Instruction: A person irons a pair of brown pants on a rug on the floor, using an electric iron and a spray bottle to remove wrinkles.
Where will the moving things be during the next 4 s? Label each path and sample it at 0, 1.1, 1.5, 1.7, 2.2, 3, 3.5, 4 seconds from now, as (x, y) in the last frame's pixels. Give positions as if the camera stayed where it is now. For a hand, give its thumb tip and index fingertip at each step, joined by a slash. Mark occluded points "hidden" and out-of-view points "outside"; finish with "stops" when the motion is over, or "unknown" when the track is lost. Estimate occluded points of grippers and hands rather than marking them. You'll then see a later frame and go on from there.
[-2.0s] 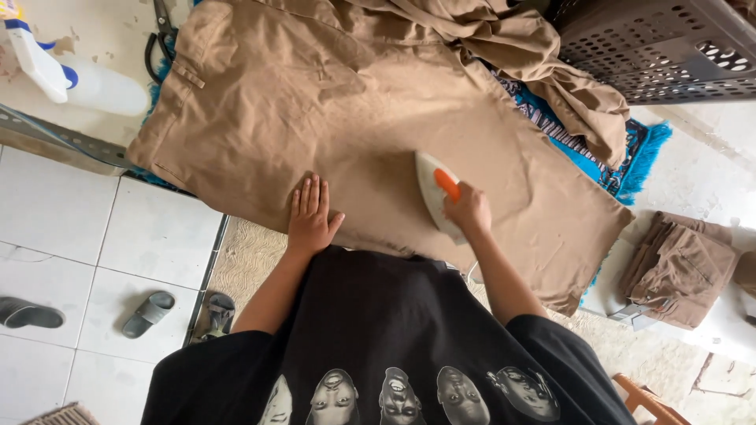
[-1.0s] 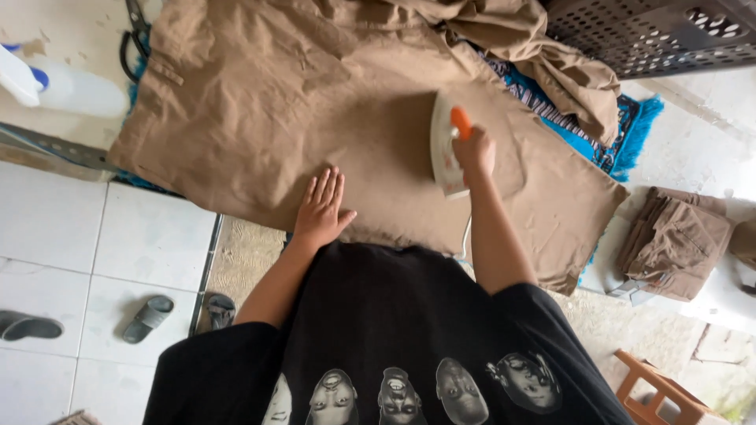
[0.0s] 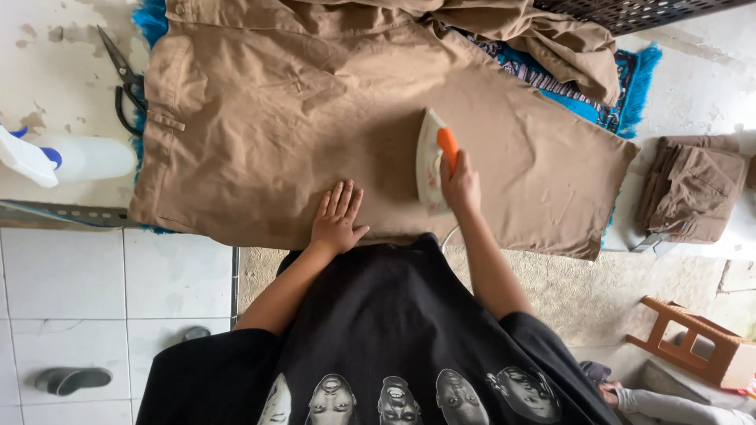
white iron with orange handle: (438, 161) (460, 149) (468, 137) (473, 126) (463, 156) (466, 139) (445, 213) (424, 193)
left hand: (369, 229)/(360, 191) (378, 193)/(366, 164) (378, 196)/(359, 165) (378, 195)/(361, 164) (380, 196)/(362, 166) (379, 197)/(361, 167) (377, 195)/(361, 166) (375, 198)/(356, 169)
right hand: (442, 157)/(453, 156) (464, 146)/(474, 150) (473, 133)/(482, 137) (475, 120)/(482, 126) (468, 155)/(477, 155) (469, 131)/(480, 135) (451, 231)/(459, 216) (428, 206)/(438, 193)

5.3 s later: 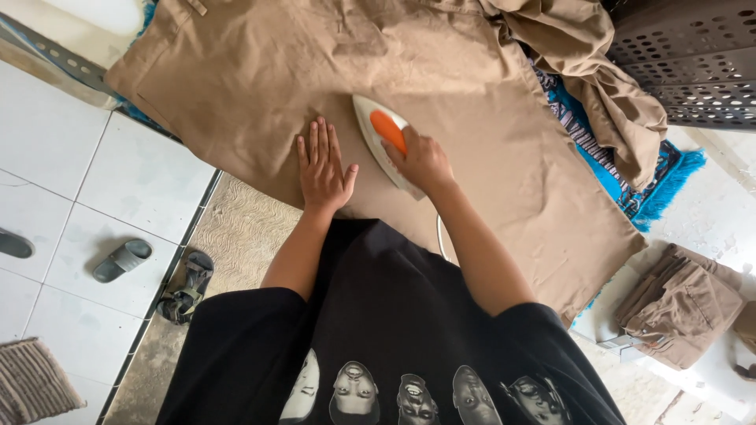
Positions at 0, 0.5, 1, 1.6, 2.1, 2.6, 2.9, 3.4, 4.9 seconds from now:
white iron with orange handle: (389, 142) (428, 129) (399, 129) (391, 157) (412, 130) (399, 123) (393, 179) (392, 150) (403, 103)
left hand: (359, 166)/(330, 126) (360, 164)/(331, 126) (361, 167)/(350, 131) (334, 158)/(318, 125) (334, 158)/(318, 124) (335, 162)/(311, 124) (337, 167)/(312, 126) (338, 160)/(319, 127) (340, 162)/(320, 126)
right hand: (381, 148)/(403, 145) (426, 129)/(445, 130) (409, 140)/(415, 122) (406, 171)/(408, 156) (426, 137)/(425, 121) (415, 133)/(415, 115) (409, 197)/(406, 182) (407, 163)/(405, 148) (421, 112)/(414, 94)

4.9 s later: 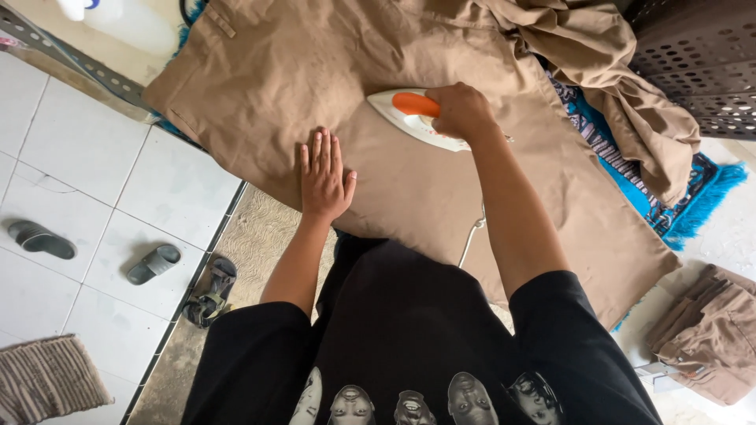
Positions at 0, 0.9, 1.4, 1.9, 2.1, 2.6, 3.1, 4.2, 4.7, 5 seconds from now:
white iron with orange handle: (417, 116) (413, 146) (425, 157) (411, 160) (415, 148) (498, 195) (498, 240) (507, 171) (620, 257) (598, 264)
left hand: (354, 173)/(335, 138) (349, 173)/(332, 138) (350, 172)/(334, 137) (349, 173)/(333, 138) (349, 173)/(333, 138) (353, 173)/(343, 140) (392, 185)/(391, 152) (408, 178)/(409, 145) (408, 177)/(406, 141) (407, 178)/(402, 140)
right hand: (435, 124)/(428, 106) (430, 157)/(425, 143) (442, 169)/(438, 153) (424, 173)/(426, 163) (431, 162)/(430, 149) (505, 211)/(508, 195) (505, 255)/(517, 238) (510, 184)/(525, 169) (625, 263)/(644, 260) (606, 277)/(615, 273)

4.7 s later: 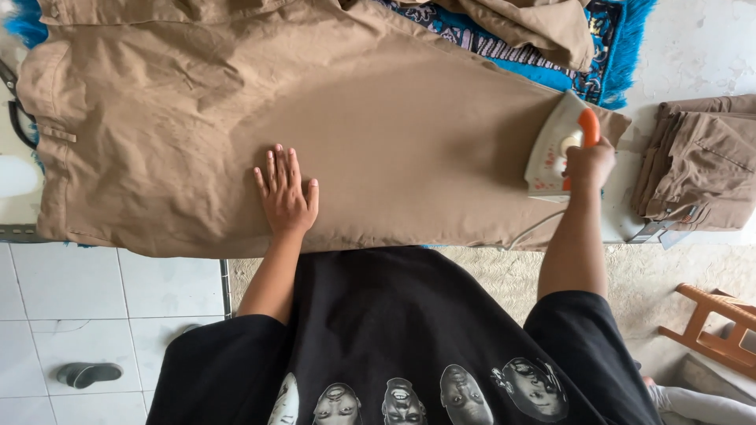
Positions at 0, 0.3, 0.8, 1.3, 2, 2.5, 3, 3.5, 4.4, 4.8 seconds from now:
white iron with orange handle: (562, 149) (541, 167) (547, 185) (467, 209) (524, 224) (484, 156) (417, 156) (365, 162) (248, 219) (181, 209)
brown pants: (317, 125) (317, 125) (317, 125) (317, 125) (317, 125) (317, 125) (317, 125) (317, 125) (333, 120) (344, 116)
left hand: (314, 181)/(292, 151) (314, 182)/(287, 151) (311, 184)/(283, 154) (311, 184)/(282, 154) (311, 186)/(285, 156) (311, 186)/(283, 156) (311, 187)/(284, 156) (234, 238)/(205, 224) (105, 239)/(110, 244) (95, 232)/(96, 233)
right hand: (569, 153)/(586, 140) (551, 177)/(562, 168) (558, 195)/(575, 184) (469, 227)/(484, 212) (530, 234)/(539, 232) (496, 165)/(505, 148) (437, 167)/(428, 148) (379, 171)/(370, 154) (267, 230)/(264, 213) (195, 220)/(192, 198)

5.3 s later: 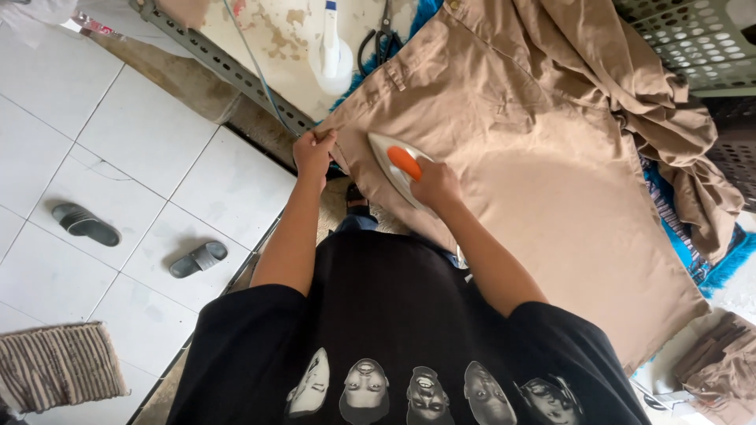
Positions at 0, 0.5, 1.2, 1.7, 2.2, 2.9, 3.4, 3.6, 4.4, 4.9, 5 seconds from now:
white iron with orange handle: (403, 168) (432, 198) (413, 157) (427, 205) (408, 206) (427, 211) (400, 187) (433, 216) (418, 208) (416, 213) (414, 212)
left hand: (333, 131)/(328, 136) (341, 143)/(331, 152) (378, 188)/(371, 196) (366, 179)/(358, 179) (340, 166)/(347, 172) (371, 197)/(366, 197) (368, 197)/(366, 197) (367, 180)/(360, 182) (351, 172)/(348, 175) stops
right hand: (414, 182)/(416, 168) (446, 213)/(448, 201) (429, 167)/(430, 152) (440, 219)/(443, 205) (419, 221)/(426, 209) (438, 225)/(444, 217) (417, 200)/(419, 191) (448, 229)/(450, 217) (428, 223)/(433, 213) (429, 230)/(435, 222) (427, 230)/(433, 222)

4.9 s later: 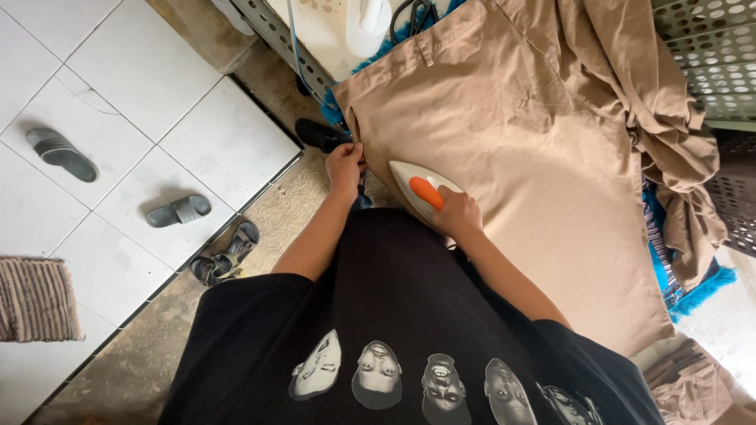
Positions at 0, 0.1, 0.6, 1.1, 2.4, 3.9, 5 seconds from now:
white iron with orange handle: (424, 194) (422, 193) (415, 185) (393, 146) (453, 212) (522, 269) (497, 264)
brown pants: (512, 165) (511, 167) (513, 161) (511, 165) (514, 163) (541, 191) (531, 190)
left hand: (361, 143)/(363, 147) (361, 144)/(362, 149) (361, 143)/(362, 146) (361, 143)/(361, 148) (379, 163)/(375, 173) (412, 145)/(416, 133) (434, 212)/(414, 191)
right hand: (435, 212)/(441, 205) (433, 212)/(439, 206) (424, 201)/(433, 195) (402, 160)/(408, 154) (468, 231)/(469, 221) (527, 285)/(532, 277) (508, 283)/(507, 271)

